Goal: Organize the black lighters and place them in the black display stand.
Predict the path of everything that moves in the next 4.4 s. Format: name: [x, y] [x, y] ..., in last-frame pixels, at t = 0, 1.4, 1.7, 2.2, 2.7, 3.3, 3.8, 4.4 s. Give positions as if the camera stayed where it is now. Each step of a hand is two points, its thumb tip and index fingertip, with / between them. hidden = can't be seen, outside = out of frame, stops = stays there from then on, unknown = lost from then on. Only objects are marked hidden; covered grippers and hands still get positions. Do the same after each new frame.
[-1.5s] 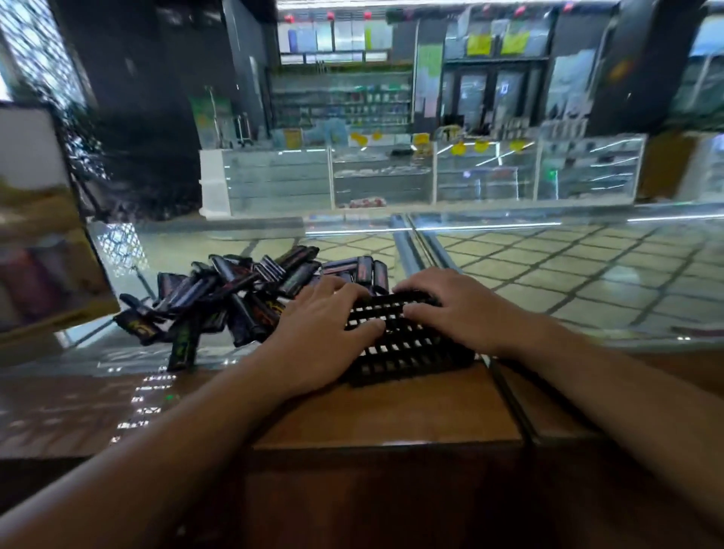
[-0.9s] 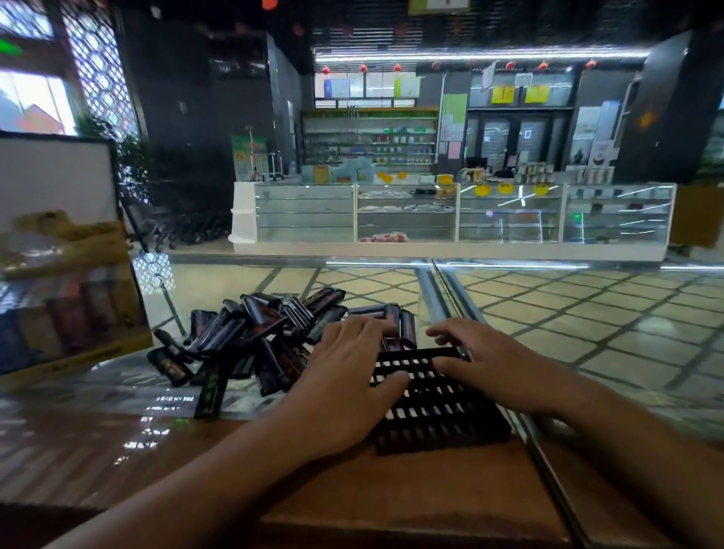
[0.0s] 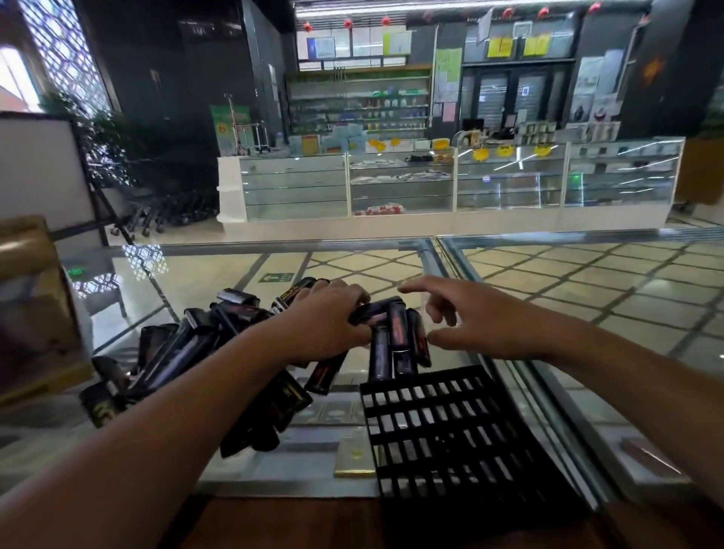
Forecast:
black lighter with red print: [417, 337] [431, 297] [441, 266] [430, 292] [417, 323] [423, 296] [425, 272] [379, 351]
black lighter with red lettering: hidden hidden hidden hidden hidden hidden [365, 246] [323, 225]
black lighter with blue print: hidden hidden hidden hidden hidden hidden [385, 253] [342, 232]
left hand: [372, 326]/[371, 301] [376, 301]/[387, 304] [372, 256]/[384, 249] [409, 280]/[411, 311] [406, 306]/[404, 316] [395, 295]/[392, 299] [391, 277]/[397, 266] [352, 252]/[353, 256]
right hand: [422, 334]/[394, 289] [411, 303]/[419, 301] [421, 280]/[434, 270] [404, 320]/[398, 289] [398, 339]/[378, 243] [412, 325]/[415, 224] [435, 265]/[429, 239] [391, 336]/[384, 321]

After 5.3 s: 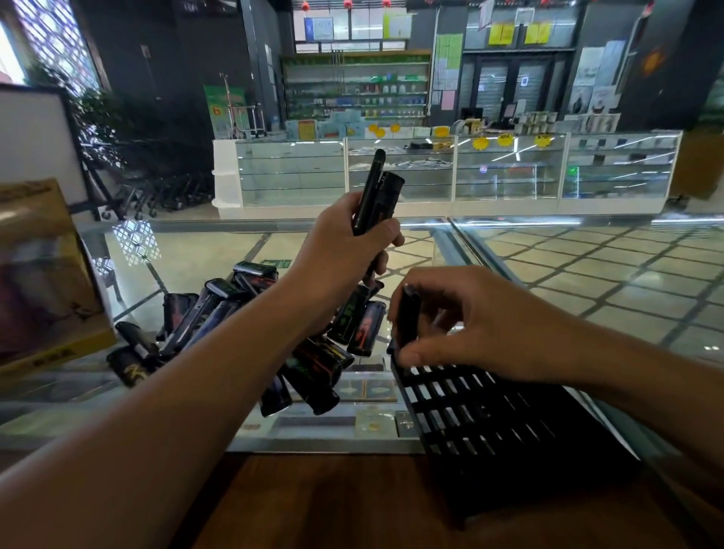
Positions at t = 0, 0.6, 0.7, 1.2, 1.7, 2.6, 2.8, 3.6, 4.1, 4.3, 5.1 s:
black slotted display stand: [503, 424] [492, 400] [491, 401] [496, 400] [493, 395] [465, 411] [444, 386] [449, 381] stops
black lighter with red print: [406, 323] [410, 306] [408, 303] [412, 302] [411, 301] [479, 303] [489, 296] [495, 296] stops
black lighter with red lettering: [370, 191] [370, 200] [372, 200] [377, 204] [359, 198] [370, 187] [369, 189] [415, 207] [483, 180] [448, 212] [466, 212]
black lighter with blue print: [387, 201] [385, 208] [388, 209] [392, 213] [375, 208] [383, 199] [383, 201] [435, 223] [398, 218] [405, 202] [432, 206]
black lighter with orange-red lettering: hidden hidden hidden hidden hidden hidden hidden hidden hidden [383, 217] [405, 224]
left hand: [393, 223]/[394, 208] [390, 227]/[387, 209] [393, 228]/[390, 208] [395, 233]/[392, 214] [380, 228]/[377, 219] [389, 217]/[391, 200] [390, 222]/[390, 207] [446, 261]/[441, 242] [412, 243]/[417, 232] [421, 221]/[414, 247] [452, 228]/[433, 258]
right hand: [392, 356]/[393, 326] [393, 336]/[398, 308] [395, 332]/[397, 299] [399, 334]/[405, 301] [465, 366]/[441, 343] [474, 427]/[445, 374] [434, 402]/[432, 350] [449, 180]/[432, 175] [517, 150]/[510, 159] [479, 175]/[471, 186] [487, 182]/[470, 156]

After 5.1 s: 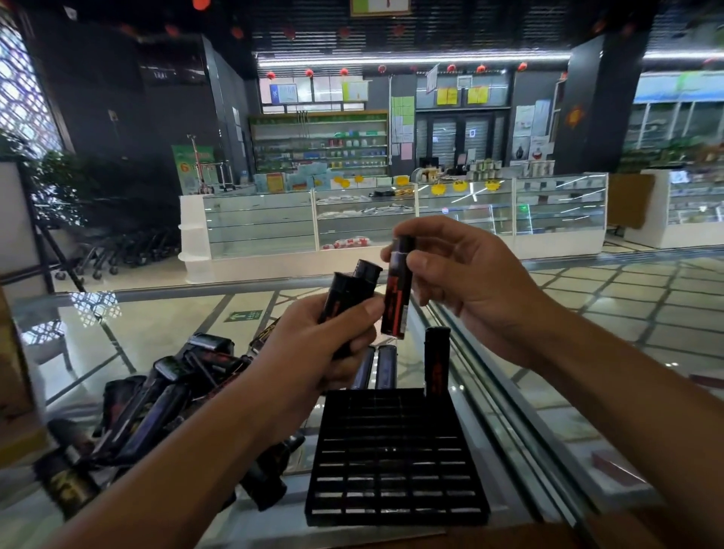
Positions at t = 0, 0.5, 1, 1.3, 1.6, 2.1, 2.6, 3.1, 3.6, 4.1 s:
black lighter with red lettering: [397, 288] [395, 292] [433, 312] [440, 357] [436, 369] stops
black lighter with blue print: [364, 285] [368, 291] [349, 286] [359, 288] [361, 289] [364, 293] [369, 289] [382, 298] [410, 288] [400, 333]
black lighter with orange-red lettering: [340, 303] [349, 310] [326, 302] [338, 304] [341, 305] [343, 310] [347, 305] [363, 317] [371, 320] [316, 298]
left hand: [382, 307]/[370, 332] [381, 327]/[369, 338] [360, 315]/[361, 319] [367, 316]/[363, 320] [372, 318]/[369, 324] [375, 321]/[372, 332] [379, 318]/[386, 313] [403, 317]/[404, 320] [401, 311]/[414, 329] [345, 294]/[352, 300]
right hand: [409, 264]/[395, 239] [400, 272]/[402, 250] [439, 289]/[442, 265] [446, 335]/[454, 321] [440, 354]/[444, 341] [442, 350]/[441, 337] [432, 282]/[421, 270] [393, 275]/[385, 255] [421, 263]/[417, 242] [402, 310]/[403, 295]

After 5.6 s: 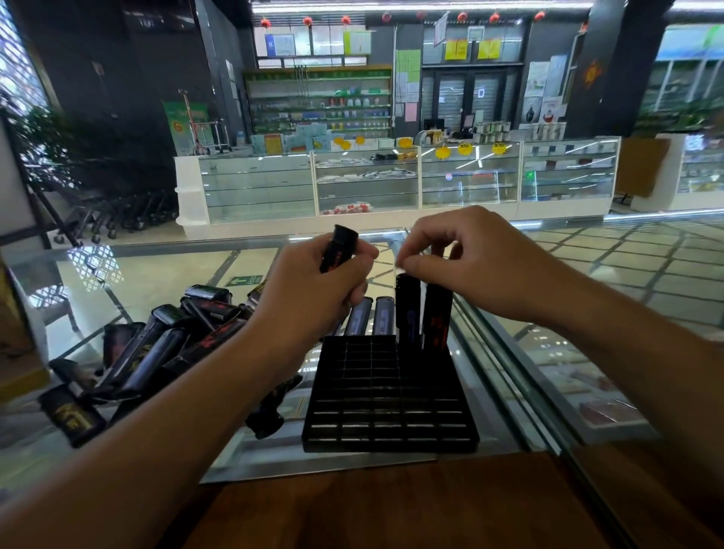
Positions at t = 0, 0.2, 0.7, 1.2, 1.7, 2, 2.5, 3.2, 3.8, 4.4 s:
black lighter with orange-red lettering: [337, 251] [350, 253] [403, 224] [388, 245] [411, 227] [430, 261] [444, 317] [436, 322] [437, 320] [469, 266]
left hand: [366, 254]/[376, 258] [381, 261]/[391, 257] [399, 264]/[404, 247] [401, 280]/[398, 257] [398, 281]/[393, 243] [386, 378]/[381, 330] [386, 377]/[390, 329] [379, 325]/[383, 317] [371, 361]/[367, 312] [377, 293]/[368, 243]
right hand: [400, 259]/[400, 266] [394, 233]/[389, 214] [424, 201]/[425, 193] [410, 225]/[406, 212] [428, 206]/[428, 187] [441, 238]/[451, 212] [442, 300]/[451, 283] [475, 274]/[448, 261] [446, 309]/[446, 284] [482, 228]/[478, 205]

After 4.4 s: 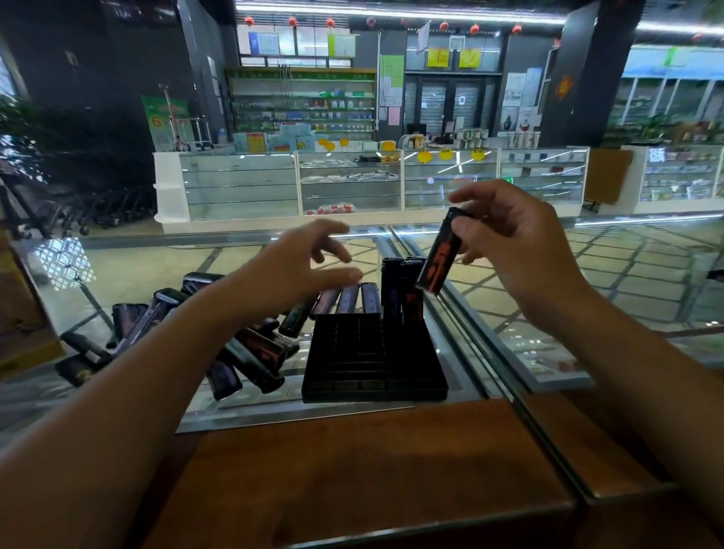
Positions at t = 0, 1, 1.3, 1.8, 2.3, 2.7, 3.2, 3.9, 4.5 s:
black lighter with orange-red lettering: [442, 251] [418, 255] [416, 258] [412, 265] [414, 243] [340, 275] [332, 294] stops
left hand: [365, 274]/[357, 233] [403, 264]/[436, 263] [405, 274]/[429, 262] [423, 299]/[405, 280] [356, 273]/[353, 267] [329, 359]/[316, 321] [323, 356]/[318, 328] [352, 382]/[364, 352] [358, 402]/[370, 335]
right hand: [453, 220]/[450, 200] [429, 228]/[428, 205] [430, 233]/[423, 206] [438, 242]/[439, 218] [440, 223]/[446, 210] [341, 250]/[342, 238] [326, 269]/[329, 254] [382, 242]/[382, 250] [374, 289]/[370, 270]

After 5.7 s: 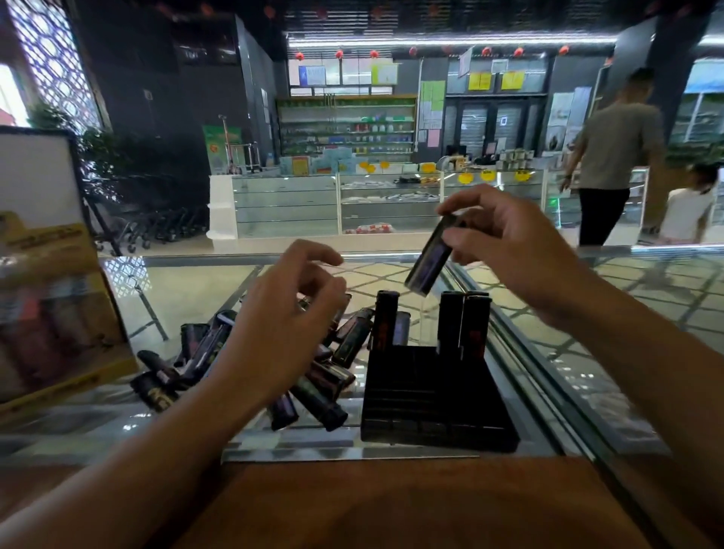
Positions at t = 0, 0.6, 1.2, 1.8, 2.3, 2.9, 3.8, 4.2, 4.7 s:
black lighter with blue print: [432, 255] [461, 262] [460, 272] [468, 252] [447, 252] [429, 271] [457, 305] [459, 327] [459, 333]
black lighter with blue print: [400, 328] [406, 327] [396, 309] [366, 288] [338, 227] [381, 290] [395, 367] [394, 367] [396, 345]
left hand: [340, 278]/[344, 263] [402, 321]/[364, 322] [386, 321]/[383, 315] [381, 295]/[385, 272] [359, 223]/[361, 217] [420, 307]/[414, 285] [419, 399]/[430, 380] [416, 400]/[429, 376] [425, 369]/[442, 342]
right hand: [443, 233]/[437, 214] [471, 245]/[469, 232] [469, 257]/[466, 242] [485, 241]/[487, 227] [459, 234]/[459, 213] [445, 254]/[447, 236] [460, 282]/[469, 264] [457, 308]/[463, 290] [460, 300]/[455, 277]

